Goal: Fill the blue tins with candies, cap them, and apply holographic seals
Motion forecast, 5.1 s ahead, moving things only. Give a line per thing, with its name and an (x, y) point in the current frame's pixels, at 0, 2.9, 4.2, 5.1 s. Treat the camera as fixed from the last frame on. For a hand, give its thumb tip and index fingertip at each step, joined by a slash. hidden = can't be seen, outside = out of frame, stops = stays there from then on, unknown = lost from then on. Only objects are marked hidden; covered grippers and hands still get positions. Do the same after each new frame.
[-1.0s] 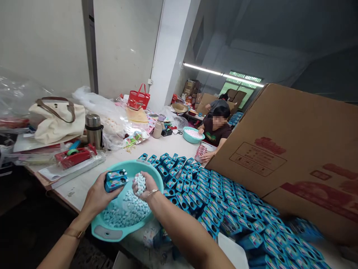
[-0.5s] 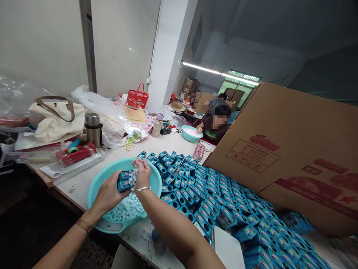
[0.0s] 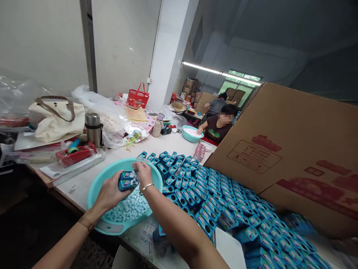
blue candy tin: (128, 176) (120, 176) (135, 168) (245, 238)
blue candy tin: (128, 185) (119, 186) (133, 178) (242, 254)
handful of pale blue candies: (136, 176) (146, 169) (165, 169) outside
left hand: (133, 187)/(127, 174) (126, 187)/(117, 171) (143, 180)/(134, 168) (263, 268)/(241, 233)
right hand: (137, 164)/(132, 165) (151, 160)/(148, 162) (169, 163)/(170, 164) outside

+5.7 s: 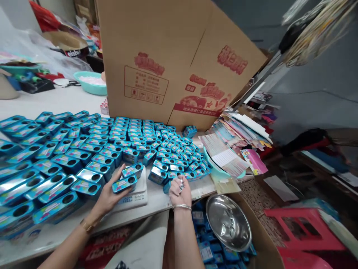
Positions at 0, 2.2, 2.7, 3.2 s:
blue candy tin: (124, 185) (81, 219) stops
handful of pale blue candies: (181, 185) (147, 155) (148, 155) (152, 153)
right hand: (181, 174)/(182, 179) (151, 147)/(149, 147) (155, 147)/(152, 148) (158, 146)/(156, 147)

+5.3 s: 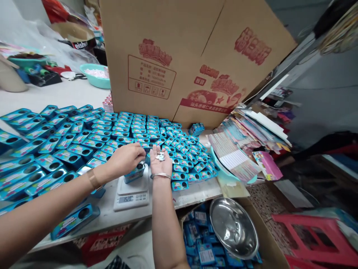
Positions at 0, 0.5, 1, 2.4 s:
handful of pale blue candies: (161, 155) (171, 162) (183, 170) (196, 189)
left hand: (145, 156)/(144, 159) (137, 165)/(141, 169) (138, 169)/(136, 147) (84, 215)/(84, 193)

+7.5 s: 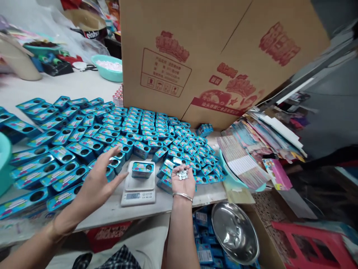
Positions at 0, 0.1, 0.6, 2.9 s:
handful of pale blue candies: (182, 175) (184, 175) (196, 180) outside
left hand: (127, 171)/(120, 148) (119, 171)/(113, 148) (131, 173)/(129, 153) (200, 241)/(196, 239)
right hand: (190, 165)/(188, 168) (190, 166)/(189, 168) (201, 169)/(201, 175) outside

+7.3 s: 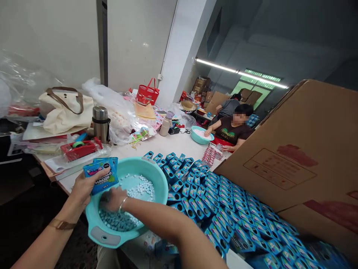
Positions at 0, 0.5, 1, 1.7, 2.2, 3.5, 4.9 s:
pair of blue candy tins: (102, 173) (106, 166) (109, 167) (113, 168) (125, 176) (123, 175) (113, 166)
handful of pale blue candies: hidden hidden hidden (132, 196) (144, 171) (134, 170) hidden
left hand: (109, 168)/(105, 165) (117, 165)/(109, 158) unknown
right hand: (106, 203)/(105, 199) (134, 182)/(138, 174) (103, 234)/(119, 207) (131, 185)/(130, 187) (151, 163)/(149, 164) (140, 156)/(133, 158) (117, 220)/(125, 218)

